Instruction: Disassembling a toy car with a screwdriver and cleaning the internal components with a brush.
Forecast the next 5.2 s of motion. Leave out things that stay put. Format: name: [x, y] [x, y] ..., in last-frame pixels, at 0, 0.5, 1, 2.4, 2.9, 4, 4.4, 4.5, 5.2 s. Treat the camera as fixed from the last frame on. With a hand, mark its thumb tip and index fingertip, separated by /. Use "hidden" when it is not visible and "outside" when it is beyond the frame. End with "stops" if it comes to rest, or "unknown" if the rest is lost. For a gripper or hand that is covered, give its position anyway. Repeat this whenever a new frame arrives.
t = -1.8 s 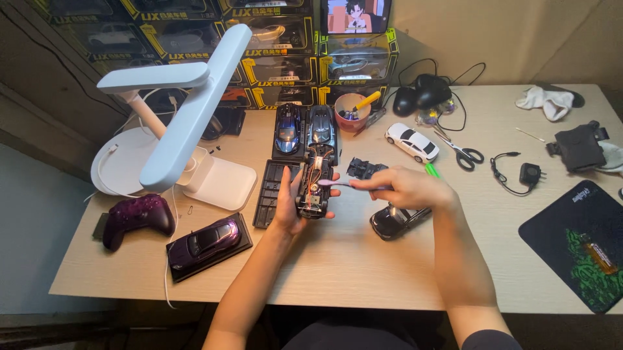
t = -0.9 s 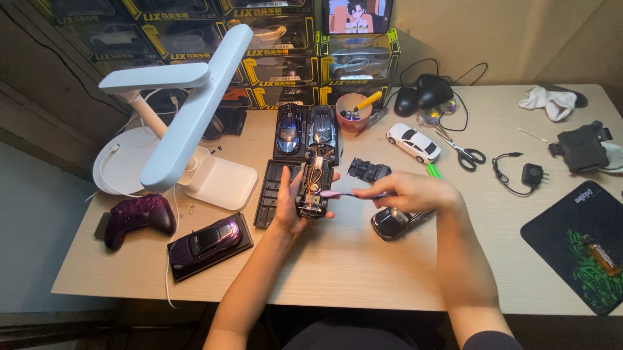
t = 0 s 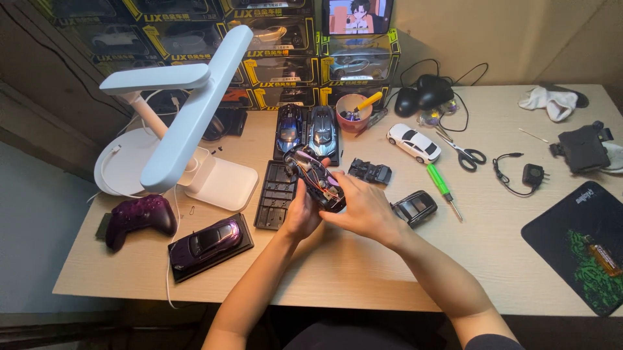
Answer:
black toy car chassis with exposed wiring: [316, 179] [346, 184] [332, 167] [317, 159] [319, 162] [329, 168] [326, 164] [320, 162] [313, 159]
purple toothbrush: [329, 176] [380, 155] [392, 127] [355, 178] [358, 178] [381, 157] [379, 156] [372, 158] [366, 157]
left hand: [295, 177]/[325, 161] [286, 173]/[326, 175] [309, 174]/[320, 166] [299, 172]/[303, 159] [301, 171]/[308, 159] [300, 172]/[310, 162] [298, 172]/[308, 162] [295, 170]/[305, 161] [290, 169]/[300, 159]
right hand: [320, 217]/[332, 173] [370, 199]/[359, 159] [395, 152]/[391, 118] [365, 186]/[343, 171] [369, 187]/[347, 171] [391, 168]/[372, 138] [385, 170]/[373, 140] [379, 173]/[370, 142] [376, 176]/[363, 149]

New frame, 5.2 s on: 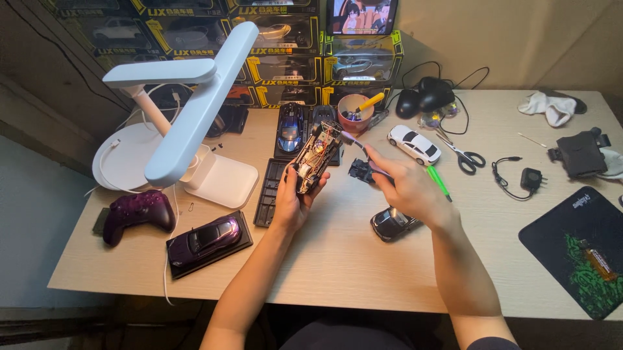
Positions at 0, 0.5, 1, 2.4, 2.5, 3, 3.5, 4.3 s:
purple toothbrush: [369, 157] [370, 156] [363, 173] [353, 185] [356, 180] [348, 187] [347, 190] [347, 171]
left hand: [292, 167]/[302, 158] [296, 167]/[306, 158] [295, 167]/[305, 158] [297, 167]/[306, 158] [297, 168]/[305, 158] [296, 166]/[305, 157] [297, 167]/[306, 157] [308, 174]/[309, 160]
right hand: [378, 176]/[366, 149] [378, 175]/[361, 154] [372, 184]/[350, 163] [363, 193]/[340, 175] [366, 191]/[342, 172] [354, 199]/[331, 180] [356, 199]/[332, 182] [356, 182]/[348, 177]

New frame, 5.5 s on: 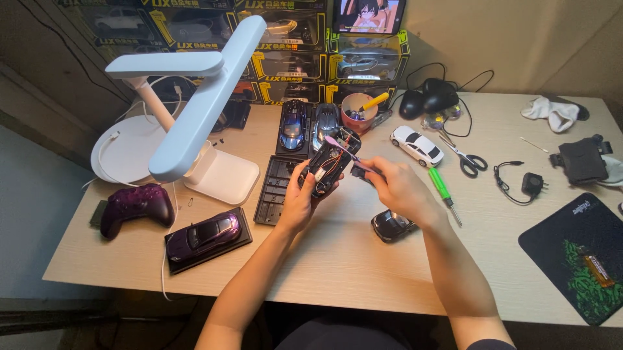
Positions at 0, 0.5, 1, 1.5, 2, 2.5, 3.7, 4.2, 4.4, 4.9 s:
black toy car chassis with exposed wiring: [329, 162] [331, 162] [332, 163] [333, 162] [333, 163] [335, 166] [345, 178] [365, 186] [362, 185] [338, 196]
purple toothbrush: [359, 164] [347, 182] [356, 170] [356, 172] [357, 171] [356, 179] [397, 145] [408, 148] [392, 154] [365, 171]
left hand: [313, 173]/[315, 160] [311, 173]/[314, 161] [312, 173]/[316, 161] [314, 172]/[318, 160] [314, 173]/[319, 161] [316, 173]/[320, 162] [299, 170]/[334, 176] [332, 195]/[341, 170] [351, 224]/[349, 177] [361, 220]/[355, 201]
right hand: [366, 177]/[361, 172] [358, 186]/[352, 180] [362, 184]/[357, 179] [362, 182]/[358, 178] [362, 184]/[357, 181] [365, 183]/[359, 180] [370, 191]/[384, 165] [372, 185]/[400, 166] [355, 198]/[384, 178] [328, 205]/[361, 186]

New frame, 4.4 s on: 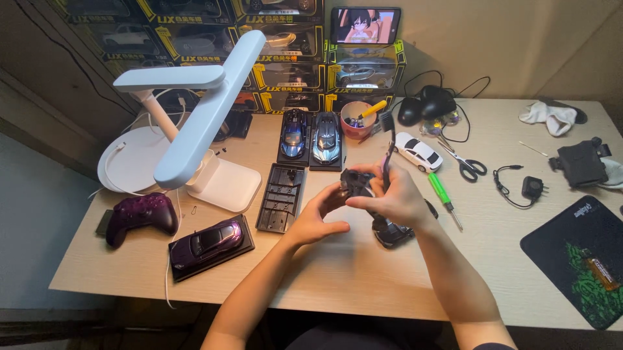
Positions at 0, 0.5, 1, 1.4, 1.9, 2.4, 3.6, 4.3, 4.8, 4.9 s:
black toy car chassis with exposed wiring: [360, 191] [336, 201] [320, 200] [312, 202] [308, 203] [313, 201] [309, 201] [305, 198] [311, 197] [310, 195]
purple toothbrush: [388, 158] [361, 176] [360, 171] [356, 176] [351, 187] [345, 199] [363, 181] [358, 201] [347, 218] [349, 222]
left hand: [350, 228]/[347, 183] [359, 224]/[353, 206] [304, 186]/[340, 187] [298, 185]/[339, 195] [293, 186]/[336, 196] [298, 180]/[338, 202] [295, 184]/[336, 194] [292, 182]/[332, 190] [294, 181]/[333, 186] [294, 181]/[333, 185]
right hand: [353, 203]/[381, 183] [326, 210]/[358, 190] [359, 182]/[350, 176] [362, 188]/[347, 165] [357, 196]/[337, 178] [349, 208]/[327, 197] [370, 190]/[348, 176] [360, 211]/[340, 207] [352, 221]/[332, 221] [352, 227]/[334, 228]

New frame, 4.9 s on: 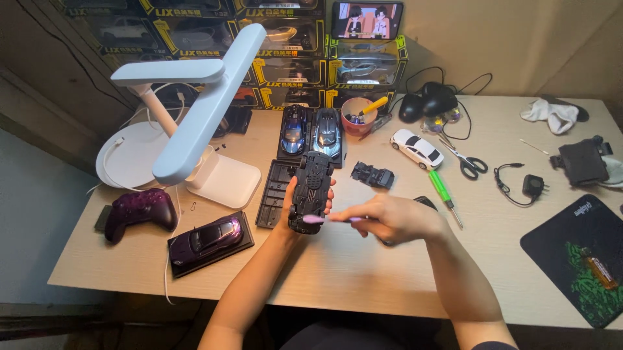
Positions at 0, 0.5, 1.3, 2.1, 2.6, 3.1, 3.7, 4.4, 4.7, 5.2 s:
black toy car chassis with exposed wiring: [311, 192] [321, 206] [328, 213] [337, 205] [351, 174] [345, 178] [349, 181] [352, 176] [354, 174] [351, 169]
purple toothbrush: [350, 220] [366, 160] [357, 170] [366, 168] [399, 147] [384, 157] [387, 152] [392, 145] stops
left hand: [295, 177]/[333, 182] [305, 190]/[342, 201] [318, 202]/[345, 214] [336, 201]/[341, 188] [305, 187]/[314, 161] [325, 199]/[312, 162] [336, 211]/[331, 173] [336, 213]/[322, 166] [333, 207]/[319, 165] [326, 198]/[312, 161]
right hand: [353, 225]/[335, 226] [345, 189]/[348, 160] [344, 195]/[340, 180] [349, 207]/[349, 172] [372, 192]/[379, 147] [363, 198]/[365, 151] [365, 197]/[369, 146] [368, 188]/[375, 146] [371, 184]/[380, 143] [369, 177]/[378, 144]

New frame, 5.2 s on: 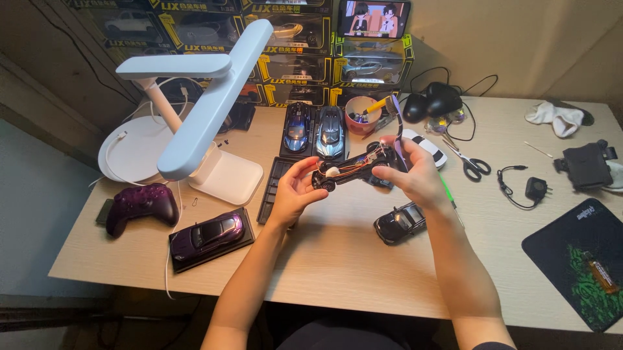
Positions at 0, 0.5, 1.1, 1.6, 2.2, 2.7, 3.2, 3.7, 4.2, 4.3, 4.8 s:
black toy car chassis with exposed wiring: [353, 167] [338, 169] [338, 175] [331, 176] [343, 180] [343, 182] [333, 176] [340, 184] [332, 179] [332, 178] [339, 177]
purple toothbrush: [399, 141] [385, 148] [381, 154] [371, 159] [382, 155] [380, 159] [365, 164] [372, 163] [361, 164] [364, 163] [373, 159]
left hand: [328, 196]/[315, 158] [318, 183]/[298, 148] [321, 191]/[306, 150] [318, 184]/[305, 154] [325, 206]/[319, 167] [328, 206]/[321, 171] [322, 187]/[306, 153] [325, 209]/[320, 170] [320, 188]/[306, 156] [318, 188]/[306, 156] [306, 193]/[309, 147]
right hand: [372, 176]/[381, 142] [360, 187]/[371, 143] [358, 195]/[366, 150] [350, 200]/[357, 156] [360, 198]/[365, 152] [361, 200]/[365, 155] [348, 201]/[353, 162] [357, 201]/[360, 162] [348, 203]/[352, 163] [349, 203]/[354, 161] [356, 200]/[362, 157]

